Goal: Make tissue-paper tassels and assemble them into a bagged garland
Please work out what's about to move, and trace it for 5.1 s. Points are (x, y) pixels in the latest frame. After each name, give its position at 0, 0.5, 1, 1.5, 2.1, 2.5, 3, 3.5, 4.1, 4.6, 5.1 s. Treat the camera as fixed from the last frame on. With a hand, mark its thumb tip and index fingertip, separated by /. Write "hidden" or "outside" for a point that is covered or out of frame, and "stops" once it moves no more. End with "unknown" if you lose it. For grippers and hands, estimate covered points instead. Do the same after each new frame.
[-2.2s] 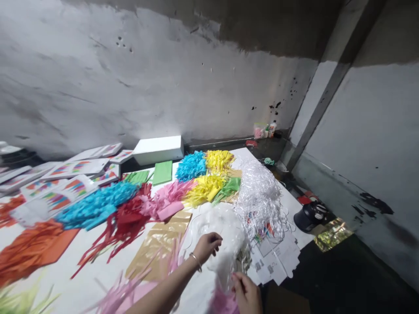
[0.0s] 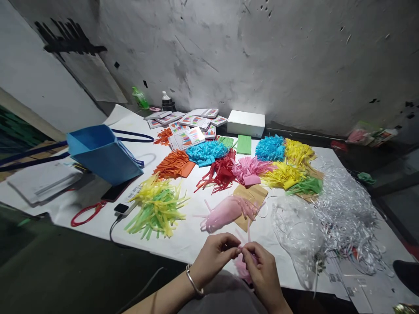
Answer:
pink tissue-paper tassel: (243, 265) (240, 257) (237, 250) (223, 260) (204, 244) (174, 197) (180, 191) stops
pink tissue-paper tassel: (227, 213) (227, 213) (227, 213) (227, 213) (227, 213) (221, 216) (230, 241) (228, 241) (228, 239) (229, 235) (229, 234)
left hand: (242, 250)/(241, 248) (235, 245)/(239, 246) (232, 249)/(236, 251) (221, 248)/(224, 252) (182, 224)/(183, 231) (183, 202)/(181, 190) (224, 249)/(226, 249) (220, 255)/(222, 234) (221, 250)/(228, 247) (218, 229)/(217, 234) (224, 237)/(223, 229)
right hand: (244, 250)/(240, 257) (244, 247)/(240, 251) (240, 251)/(234, 247) (226, 252)/(224, 256) (207, 228)/(203, 226) (224, 207)/(220, 207) (238, 250)/(232, 244) (236, 252)/(234, 241) (240, 252)/(237, 241) (239, 229)/(240, 234) (233, 238)/(231, 238)

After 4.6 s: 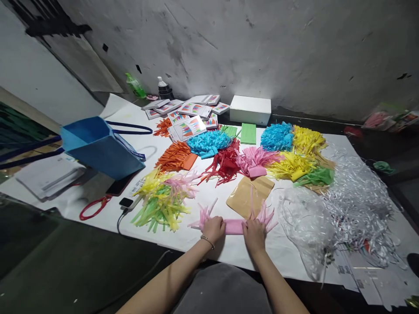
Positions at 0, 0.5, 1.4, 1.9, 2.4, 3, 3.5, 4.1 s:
left hand: (223, 222)/(222, 226) (229, 229)/(229, 221) (224, 223)/(222, 228) (228, 231)/(228, 232) (223, 230)/(223, 233) (228, 232)/(229, 233) (225, 235)/(227, 236) (230, 233)/(231, 237)
right hand: (245, 222)/(245, 226) (239, 231)/(237, 230) (242, 220)/(243, 221) (232, 231)/(231, 230) (243, 224)/(243, 226) (232, 231)/(231, 231) (243, 235)/(241, 237) (238, 235)/(236, 235)

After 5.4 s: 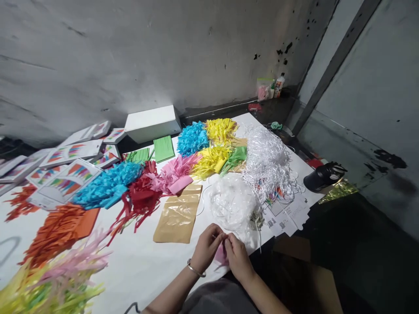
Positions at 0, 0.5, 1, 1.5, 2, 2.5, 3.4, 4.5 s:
pink tissue-paper tassel: (222, 253) (228, 264) (229, 252) (204, 281) (184, 274) (123, 269) (99, 260) (99, 260)
red tissue-paper tassel: hidden hidden hidden hidden hidden hidden (135, 199) (116, 275)
left hand: (225, 232)/(222, 238) (232, 215)/(234, 215) (207, 241)/(208, 240) (139, 303)/(144, 301) outside outside/(14, 305) (132, 197)/(135, 199) (99, 264)/(116, 265)
right hand: (227, 239)/(222, 244) (239, 238)/(237, 248) (212, 244)/(211, 253) (148, 301)/(150, 310) outside (111, 301)/(108, 285) (256, 219)/(252, 218) (131, 262)/(125, 268)

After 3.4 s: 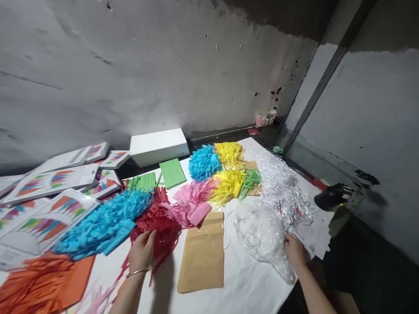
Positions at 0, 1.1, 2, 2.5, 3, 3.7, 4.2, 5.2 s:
red tissue-paper tassel: (157, 234) outside outside outside outside outside (228, 304) outside
left hand: (156, 232)/(155, 234) outside outside outside outside outside outside outside
right hand: (288, 241)/(283, 241) outside outside outside outside outside (255, 290)/(241, 288) outside

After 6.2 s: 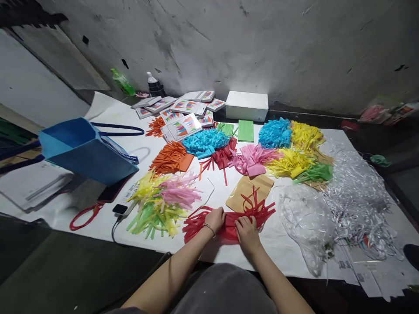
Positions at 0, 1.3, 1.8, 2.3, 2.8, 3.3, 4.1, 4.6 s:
red tissue-paper tassel: (230, 220) (231, 220) (232, 222) (230, 221) (231, 220) (234, 222) (251, 218) (343, 246)
red fringed tissue-paper sheet: (228, 235) (228, 235) (228, 235) (228, 235) (228, 235) (228, 235) (235, 225) (243, 218)
left hand: (225, 212)/(223, 214) (226, 221)/(226, 215) (224, 225)/(224, 228) (225, 219)/(223, 219) (228, 223)/(228, 226) (228, 222)/(228, 223) (232, 236)/(235, 230) (234, 230)/(234, 228)
right hand: (236, 228)/(234, 222) (236, 222)/(235, 224) (241, 225)/(237, 226) (236, 225)/(234, 225) (234, 226)/(231, 227) (243, 225)/(240, 225) (253, 216)/(250, 216) (368, 258)/(364, 251)

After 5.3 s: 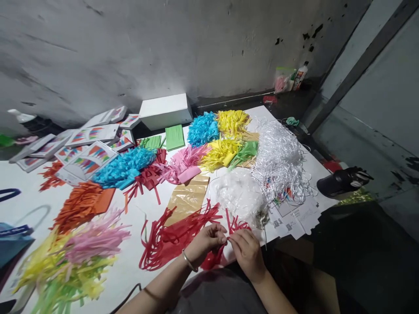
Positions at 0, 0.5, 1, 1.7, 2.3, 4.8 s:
red tissue-paper tassel: (219, 249) (228, 245) (230, 250) (215, 255) (188, 278) (83, 267)
left hand: (228, 240)/(225, 236) (235, 228)/(233, 233) (237, 211)/(238, 213) (194, 242)/(195, 246) (137, 285)/(145, 284) unknown
right hand: (232, 240)/(227, 240) (236, 232)/(233, 229) (242, 236)/(241, 245) (198, 246)/(197, 257) (143, 285)/(147, 295) unknown

